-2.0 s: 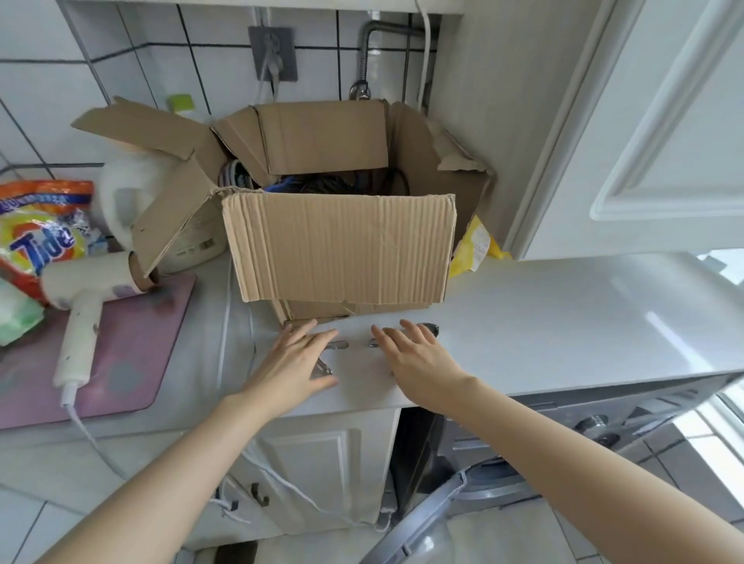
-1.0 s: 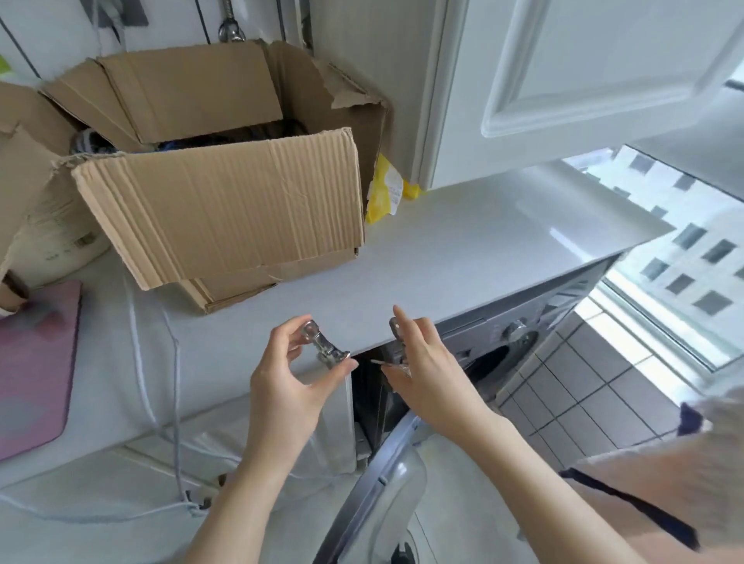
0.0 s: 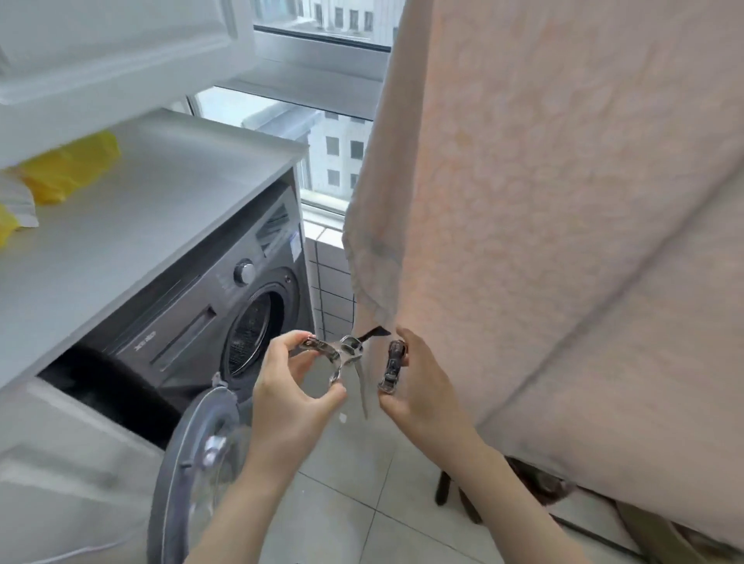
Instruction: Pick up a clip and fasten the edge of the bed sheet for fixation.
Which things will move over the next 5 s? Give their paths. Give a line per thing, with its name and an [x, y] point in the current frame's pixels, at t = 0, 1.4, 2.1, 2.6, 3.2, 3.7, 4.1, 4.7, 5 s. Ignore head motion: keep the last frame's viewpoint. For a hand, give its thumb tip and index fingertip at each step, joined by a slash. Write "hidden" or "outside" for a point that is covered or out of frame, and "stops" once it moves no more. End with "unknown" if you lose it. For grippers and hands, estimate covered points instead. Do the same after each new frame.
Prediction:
stainless steel clothes clip: [336, 354] outside outside outside outside stops
stainless steel clothes clip: [393, 365] [691, 39] [687, 26] [695, 29] [690, 41] [721, 35] outside outside outside
left hand: [338, 388]/[318, 339] [652, 48]/outside outside outside outside outside outside outside outside
right hand: [377, 389]/[391, 330] [685, 64]/outside [680, 25]/outside [684, 29]/outside [680, 42]/outside [712, 38]/outside outside outside outside

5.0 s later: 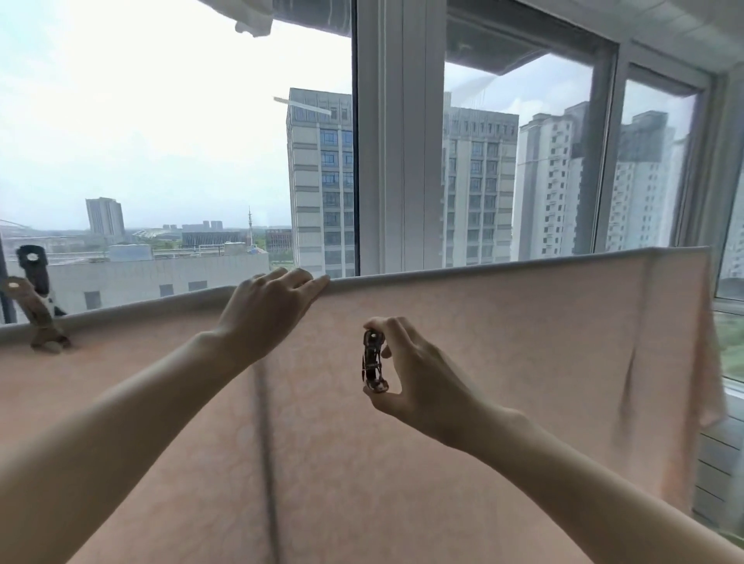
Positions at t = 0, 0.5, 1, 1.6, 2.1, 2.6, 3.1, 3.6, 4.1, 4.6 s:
stainless steel clothes clip: [373, 361] [493, 339] [566, 334] [582, 303] [608, 296] [677, 291] [738, 297] outside [730, 262] [721, 247]
left hand: [301, 301]/[322, 277] [371, 291]/[395, 266] [430, 286]/[453, 262] [501, 277]/[521, 257] [540, 272]/[558, 254] [571, 267]/[588, 253] [597, 265]/[619, 249] [617, 263]/[636, 246] [647, 254]/[645, 245] [660, 249]/[654, 251]
right hand: [363, 386]/[366, 327] [486, 363]/[488, 312] [558, 358]/[575, 316] [575, 321]/[588, 284] [602, 311]/[614, 279] [671, 305]/[684, 275] [730, 312]/[743, 280] [743, 302]/outside [722, 277]/[732, 246] [721, 259]/[727, 228]

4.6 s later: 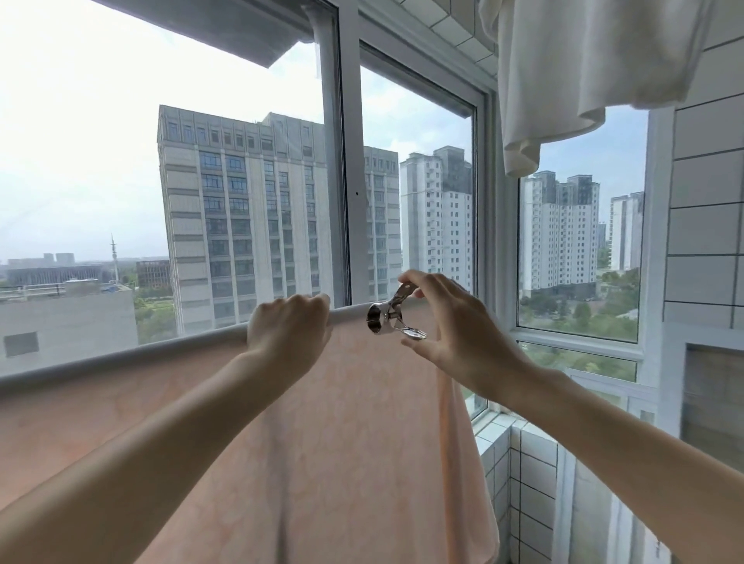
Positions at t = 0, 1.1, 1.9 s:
stainless steel clothes clip: [392, 315] [370, 298] [362, 271]
left hand: [327, 312]/[318, 318] [333, 314]/[327, 306] [300, 321]/[285, 321]
right hand: [398, 339]/[399, 274] [378, 306]/[369, 248] [329, 316]/[321, 286]

